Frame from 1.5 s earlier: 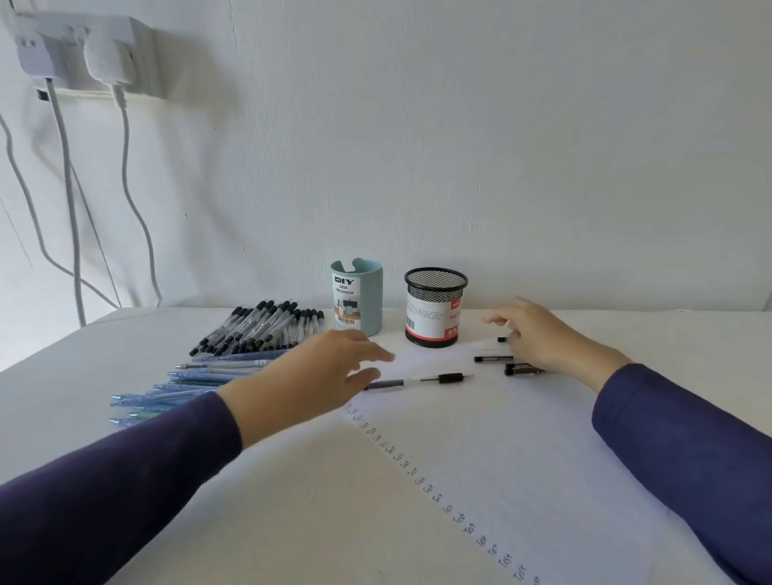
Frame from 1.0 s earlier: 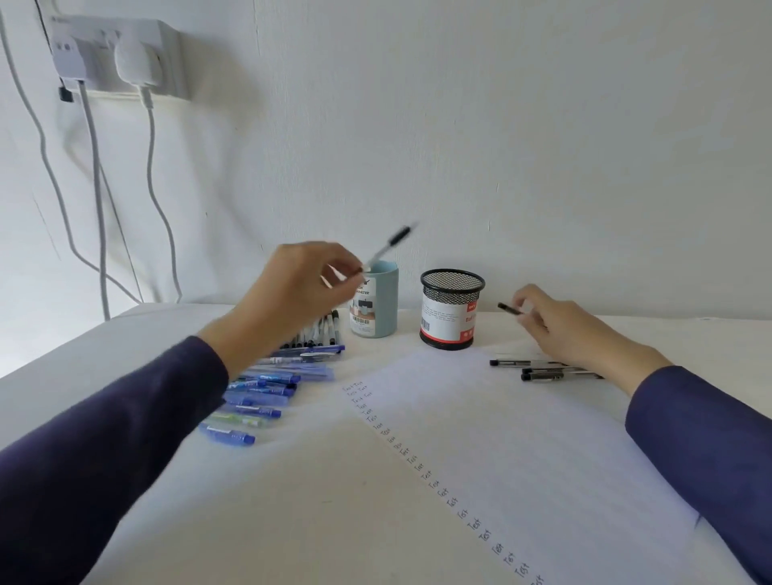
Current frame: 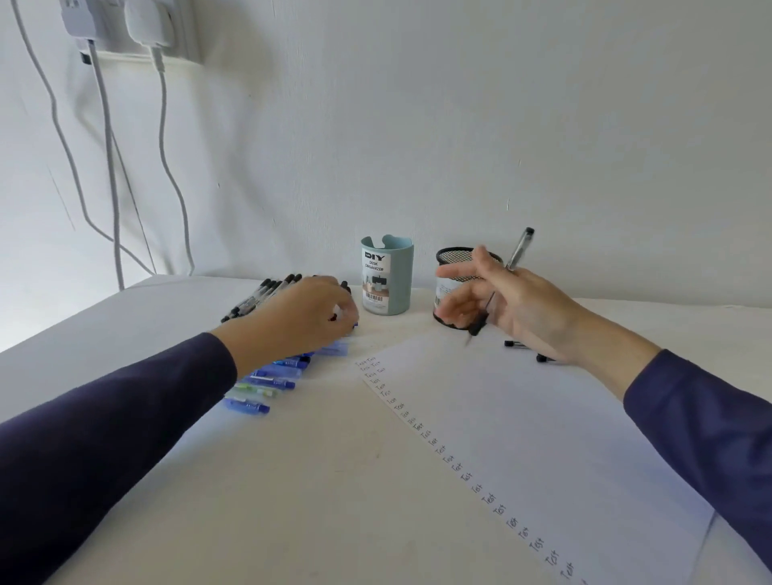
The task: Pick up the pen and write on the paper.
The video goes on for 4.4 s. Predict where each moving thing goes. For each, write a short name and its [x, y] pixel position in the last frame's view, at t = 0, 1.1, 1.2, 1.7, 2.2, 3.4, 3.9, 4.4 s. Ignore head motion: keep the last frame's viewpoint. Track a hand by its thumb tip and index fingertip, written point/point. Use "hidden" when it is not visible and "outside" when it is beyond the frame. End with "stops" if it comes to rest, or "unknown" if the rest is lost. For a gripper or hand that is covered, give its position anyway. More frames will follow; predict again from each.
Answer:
clear pen with black grip: [501, 285] [424, 317] [420, 318] [416, 321] [419, 320] [436, 311] [449, 311] [446, 363]
left hand: [353, 314]/[351, 321] [361, 391]/[362, 382] [363, 398]/[362, 383] [361, 399]/[368, 378] [361, 397]/[370, 377] [363, 399]/[367, 381] [356, 385]/[359, 386] [358, 379]/[365, 382]
right hand: [472, 249]/[435, 280] [375, 335]/[399, 360] [371, 337]/[391, 358] [366, 342]/[388, 363] [372, 343]/[393, 363] [383, 306]/[391, 352] [431, 313]/[446, 333] [437, 363]/[425, 358]

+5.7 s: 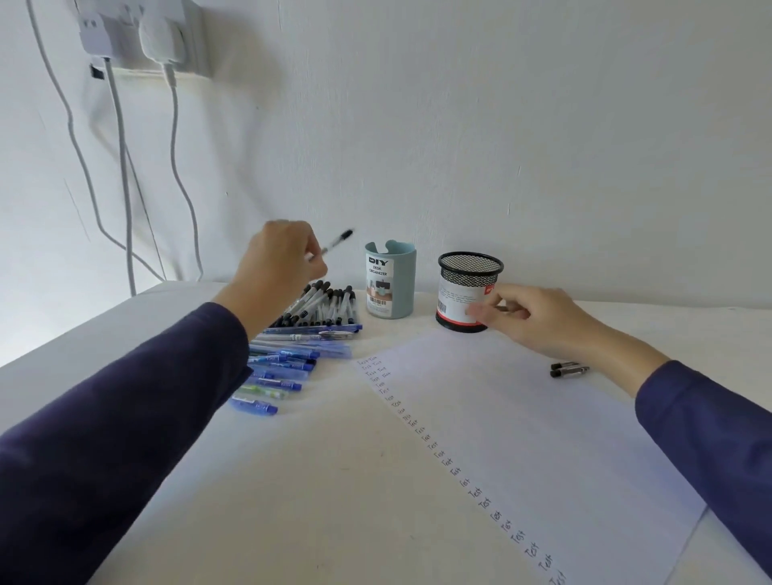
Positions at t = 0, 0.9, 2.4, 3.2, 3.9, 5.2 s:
clear pen with black grip: [513, 306] [459, 330] [429, 321] [432, 318] [435, 289] [464, 355]
left hand: [317, 257]/[313, 252] [355, 376]/[363, 376] [353, 375]/[360, 376] [352, 376]/[361, 375] [368, 389]/[363, 377] [434, 352]/[445, 336]
right hand: [468, 307]/[484, 319] [425, 327]/[401, 333] [377, 352]/[397, 364] [384, 350]/[402, 361] [417, 278]/[402, 285] [558, 355]/[526, 346]

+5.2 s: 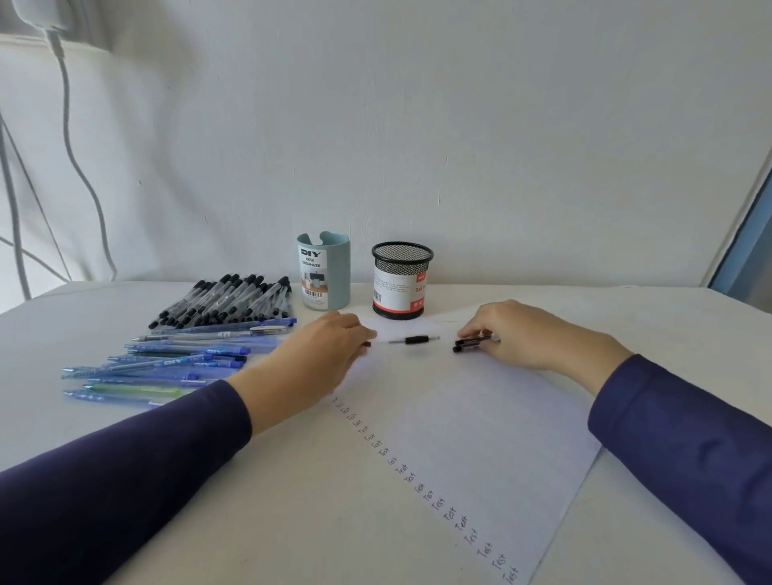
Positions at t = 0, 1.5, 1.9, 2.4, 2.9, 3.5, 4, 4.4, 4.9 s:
clear pen with black grip: [485, 345] [385, 303] [361, 305] [354, 318] [352, 317] [355, 316] [355, 316] [358, 316] [360, 280]
clear pen with black grip: [482, 339] hidden [458, 322] stops
left hand: [367, 340]/[378, 324] [292, 366]/[297, 370] stops
right hand: [482, 335]/[455, 329] [368, 225]/[343, 279] [352, 265]/[313, 321] [309, 340]/[333, 364] [307, 344]/[326, 364] [314, 347]/[331, 366] [317, 345]/[335, 362] [320, 342]/[333, 362] [352, 273]/[341, 280]

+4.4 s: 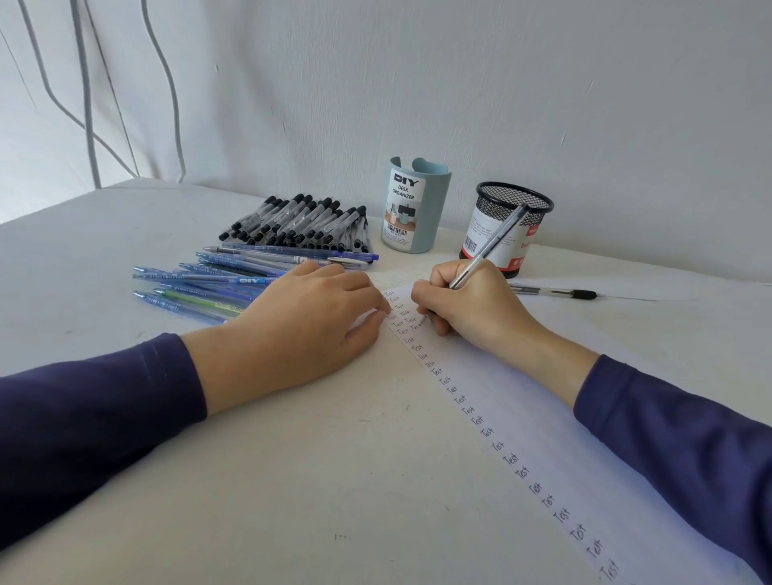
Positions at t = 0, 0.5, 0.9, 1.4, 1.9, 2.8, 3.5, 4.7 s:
clear pen with black grip: [474, 263] [481, 220] [469, 267] [466, 275] [464, 293] [311, 147] hidden hidden
clear pen with black grip: [549, 292] [549, 292] [549, 292] [549, 292] [549, 292] [516, 252] [521, 220] [476, 268]
left hand: [386, 309]/[388, 312] [383, 310]/[386, 315] [386, 307]/[392, 315] [389, 307]/[394, 316] [399, 305]/[401, 304] [297, 159]/[294, 164] [355, 221]/[347, 230] [386, 317]/[391, 317]
right hand: [415, 286]/[433, 313] [472, 209]/[453, 216] [454, 262]/[428, 261] [452, 274]/[425, 268] [503, 264]/[466, 260] [522, 248]/[517, 254] [502, 164]/[457, 222] [409, 289]/[441, 311]

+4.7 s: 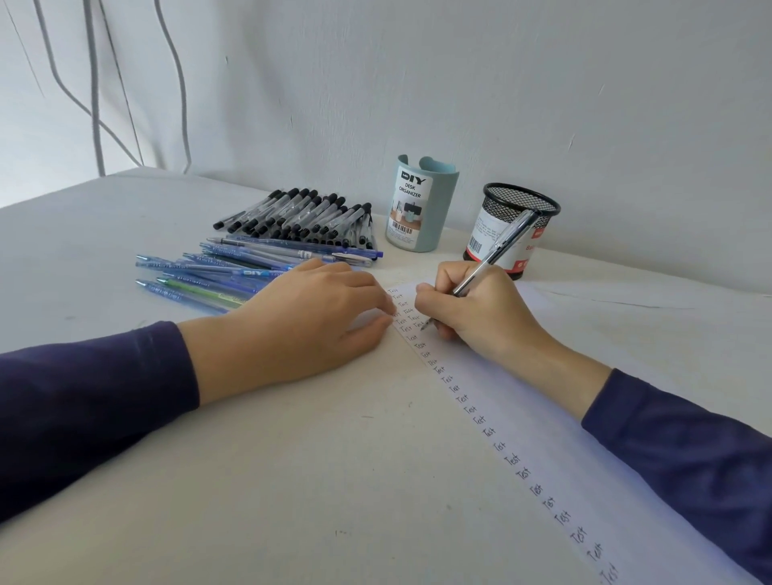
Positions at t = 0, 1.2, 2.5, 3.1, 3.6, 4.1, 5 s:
clear pen with black grip: [481, 269] [496, 272] [605, 148] [510, 259] [586, 273] [475, 113] hidden
left hand: [391, 315]/[394, 315] [388, 312]/[398, 311] [389, 310]/[395, 314] [388, 313]/[398, 317] [425, 290]/[427, 281] [365, 183]/[369, 177] [239, 201]/[236, 208]
right hand: [414, 288]/[446, 311] [419, 293]/[455, 313] [466, 228]/[457, 264] [448, 284]/[435, 281] [541, 252]/[518, 267] [552, 255]/[527, 267] [501, 284]/[491, 304]

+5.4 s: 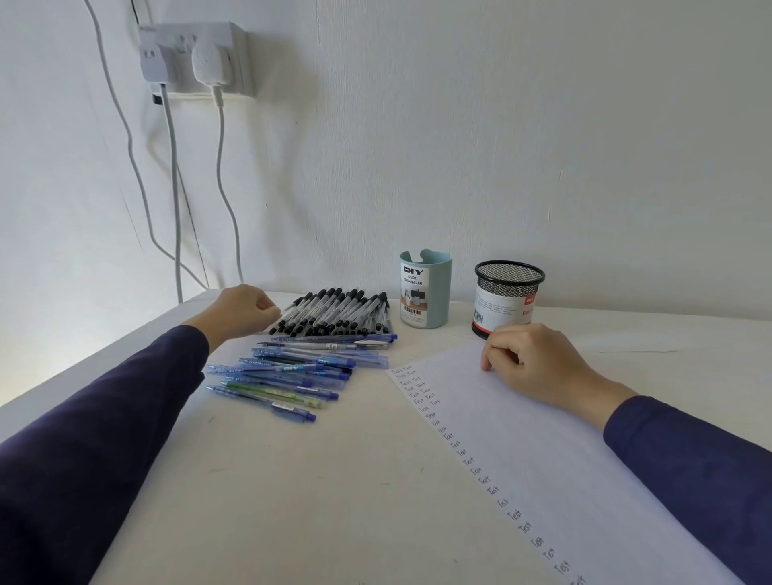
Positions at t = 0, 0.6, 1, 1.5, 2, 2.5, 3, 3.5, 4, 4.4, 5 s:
blue retractable pen: [337, 338] [337, 338] [377, 353] [427, 372] [438, 345] [497, 326] [482, 356] [454, 368] [432, 371] stops
left hand: [277, 309]/[272, 315] [354, 299]/[352, 293] [409, 334]/[408, 330] [457, 365]/[463, 338] [385, 356]/[392, 344] [406, 422]/[438, 398] [410, 403]/[420, 376] stops
right hand: [500, 352]/[492, 370] [502, 353]/[491, 372] [498, 352]/[490, 370] [507, 341]/[491, 360] [464, 332]/[467, 330] [530, 243]/[493, 284] [483, 303]/[439, 340] [417, 356]/[456, 391] [415, 386]/[451, 406] [413, 390]/[453, 404] [416, 394]/[450, 408]

